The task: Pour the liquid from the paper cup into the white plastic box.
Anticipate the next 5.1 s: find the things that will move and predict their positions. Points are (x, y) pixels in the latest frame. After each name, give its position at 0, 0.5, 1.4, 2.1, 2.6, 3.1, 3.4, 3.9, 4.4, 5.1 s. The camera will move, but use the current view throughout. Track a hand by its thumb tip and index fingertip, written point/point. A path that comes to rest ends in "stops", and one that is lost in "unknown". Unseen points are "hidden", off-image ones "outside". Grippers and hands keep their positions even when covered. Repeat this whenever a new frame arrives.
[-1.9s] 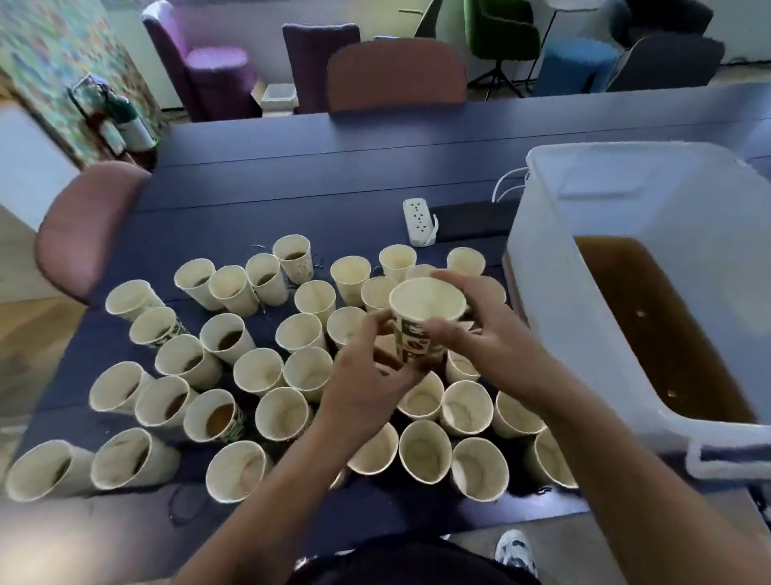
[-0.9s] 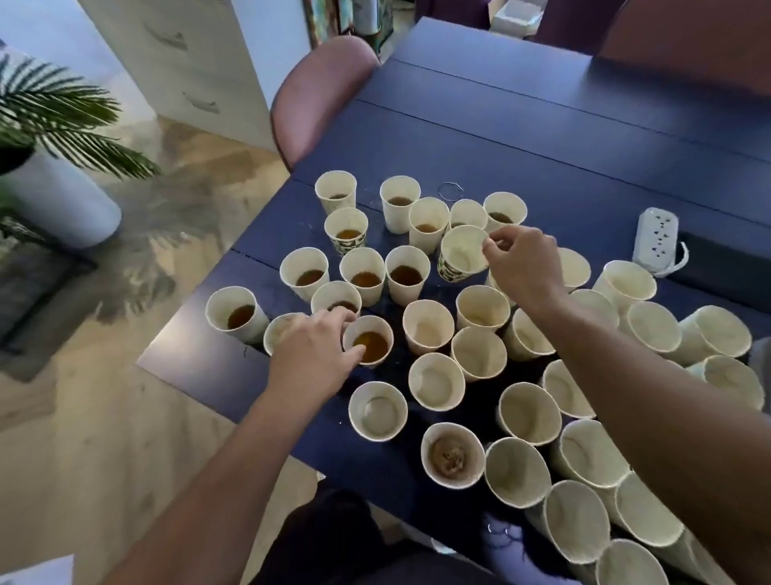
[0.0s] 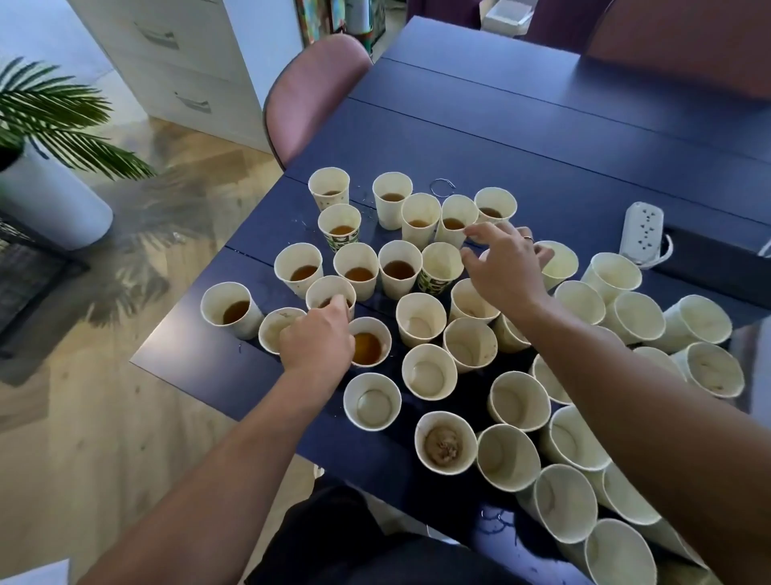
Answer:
green-and-black printed paper cup: (367, 343) (404, 288) outside outside outside outside outside outside outside outside
left hand: (335, 324)/(337, 316) (387, 269)/(378, 263) outside outside outside outside outside outside outside outside
right hand: (466, 244)/(466, 229) (438, 326)/(434, 254) outside outside outside outside outside outside outside outside

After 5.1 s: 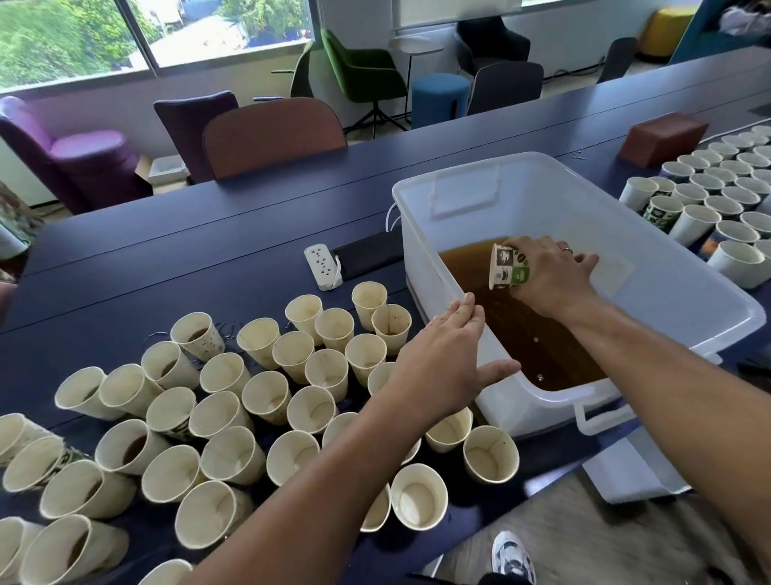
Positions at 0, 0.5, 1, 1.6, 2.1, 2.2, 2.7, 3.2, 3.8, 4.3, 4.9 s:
green-and-black printed paper cup: (508, 267) (428, 235) (259, 398) (105, 519) (136, 532) (135, 531) (141, 532) stops
white paper cup: outside outside outside outside outside outside outside (104, 489) (360, 276) (505, 244) (510, 269)
left hand: (517, 358)/(482, 295) (403, 312)/(381, 264) (275, 444)/(234, 404) (115, 570)/(40, 552) outside outside outside (23, 527)/(50, 524) (277, 319)/(285, 316) (484, 340)/(470, 330) (518, 380)/(481, 309)
right hand: (506, 284)/(511, 244) (406, 274)/(435, 212) (249, 447)/(248, 382) (91, 481)/(88, 489) (127, 505)/(141, 509) (131, 510)/(137, 507) (88, 538)/(84, 516) (93, 578)/(74, 476) (335, 333)/(346, 259) (490, 282)/(511, 234) (512, 301)/(523, 255)

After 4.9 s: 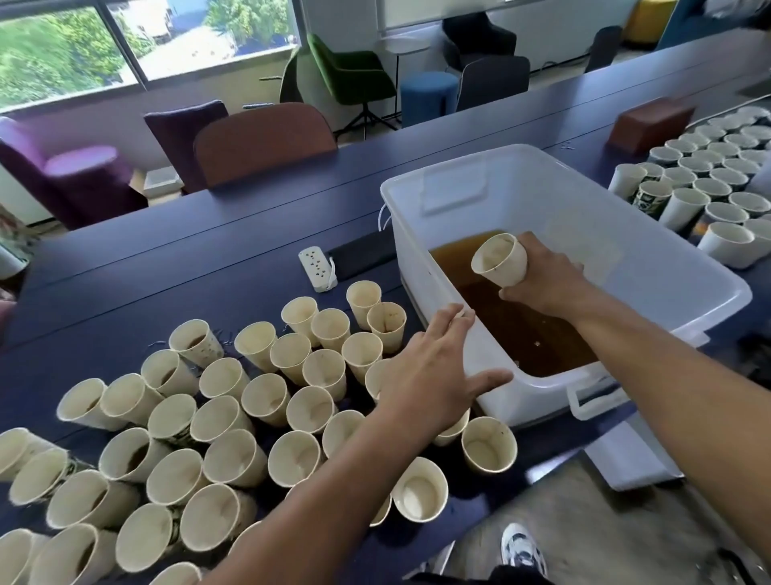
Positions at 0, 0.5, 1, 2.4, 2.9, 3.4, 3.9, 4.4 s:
white paper cup: (500, 261) (497, 268) (497, 268) (493, 274) (492, 274) (491, 273) (493, 271) (432, 241)
left hand: (508, 368)/(470, 301) (510, 369)/(472, 304) (510, 369)/(471, 303) (508, 368)/(471, 304) (507, 367)/(472, 303) (507, 368)/(472, 305) (507, 364)/(472, 303) (407, 315)/(376, 274)
right hand: (502, 292)/(511, 246) (509, 295)/(507, 252) (512, 291)/(508, 251) (514, 285)/(498, 249) (525, 287)/(498, 250) (522, 286)/(497, 251) (510, 284)/(499, 249) (385, 279)/(417, 215)

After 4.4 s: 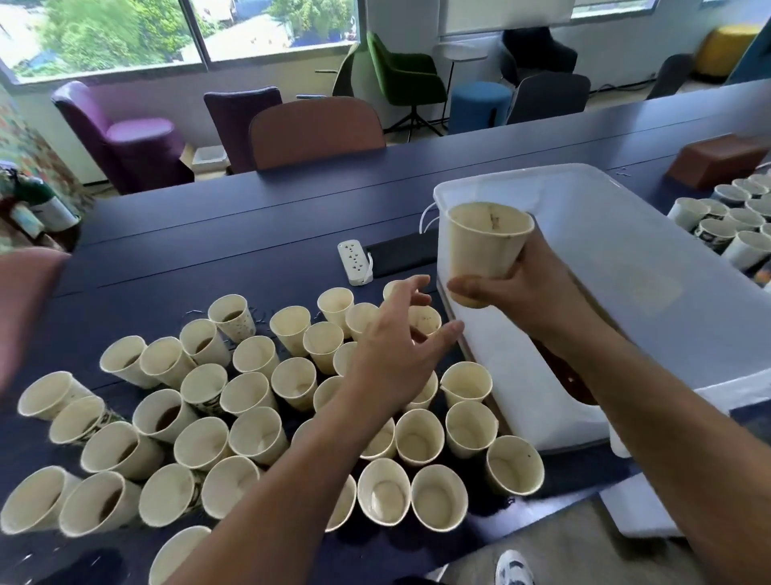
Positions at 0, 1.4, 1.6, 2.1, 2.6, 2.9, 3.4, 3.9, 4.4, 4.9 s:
white paper cup: (485, 250) (117, 545) (128, 544) (148, 546) (169, 520) stops
white paper cup: hidden outside outside outside outside outside (279, 283) (517, 223) (583, 264) (558, 277)
left hand: (459, 320)/(431, 274) outside outside outside outside outside (224, 270)/(241, 276) (436, 269)/(440, 263) (550, 354)/(516, 300) (553, 355)/(515, 298)
right hand: (443, 281)/(482, 221) (37, 547)/(61, 540) (60, 547)/(77, 536) (93, 552)/(92, 533) (43, 544)/(42, 501) outside/(21, 414) (251, 332)/(280, 268) (483, 261)/(521, 214) (570, 294)/(603, 258) (562, 305)/(578, 262)

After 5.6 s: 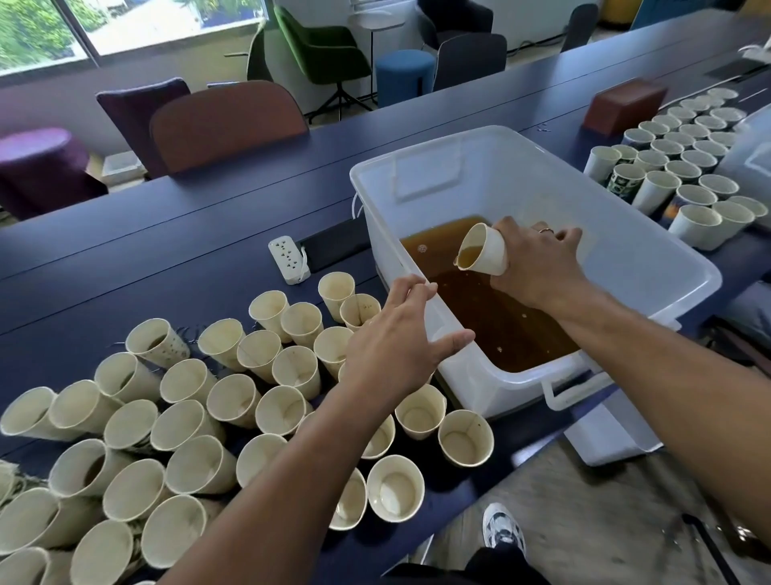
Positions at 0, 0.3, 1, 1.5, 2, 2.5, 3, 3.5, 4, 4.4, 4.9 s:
white paper cup: (482, 250) (482, 251) (484, 252) (485, 255) (482, 261) (481, 260) (485, 224) (222, 308) outside outside outside
left hand: (473, 330)/(433, 275) (472, 330)/(432, 278) (473, 330)/(433, 278) (472, 331)/(433, 280) (473, 330)/(433, 278) (472, 330)/(433, 279) (450, 323)/(424, 285) (265, 373)/(202, 324) (89, 520)/(4, 509) outside outside
right hand: (496, 273)/(504, 232) (497, 275)/(503, 233) (501, 275)/(506, 234) (508, 270)/(501, 236) (511, 272)/(494, 235) (513, 272)/(496, 235) (496, 253)/(510, 210) (209, 362)/(235, 266) (15, 442)/(12, 454) outside outside

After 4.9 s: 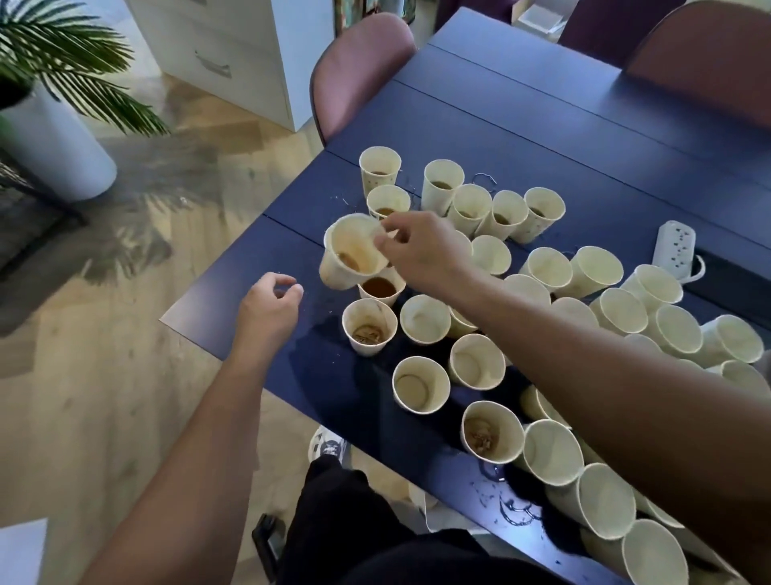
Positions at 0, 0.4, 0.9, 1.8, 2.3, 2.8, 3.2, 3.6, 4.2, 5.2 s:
white paper cup: (353, 251) (322, 297) (336, 295) (336, 295) (336, 295) hidden hidden hidden hidden hidden
white paper cup: (348, 243) (348, 243) (351, 242) (547, 230) outside outside outside outside outside outside
left hand: (295, 285)/(296, 282) (279, 227)/(282, 228) (338, 222)/(331, 241) (540, 186)/(520, 212) outside outside outside outside outside outside
right hand: (380, 229)/(376, 242) (339, 272)/(343, 280) (363, 252)/(366, 246) (524, 279)/(564, 213) outside outside outside outside outside outside

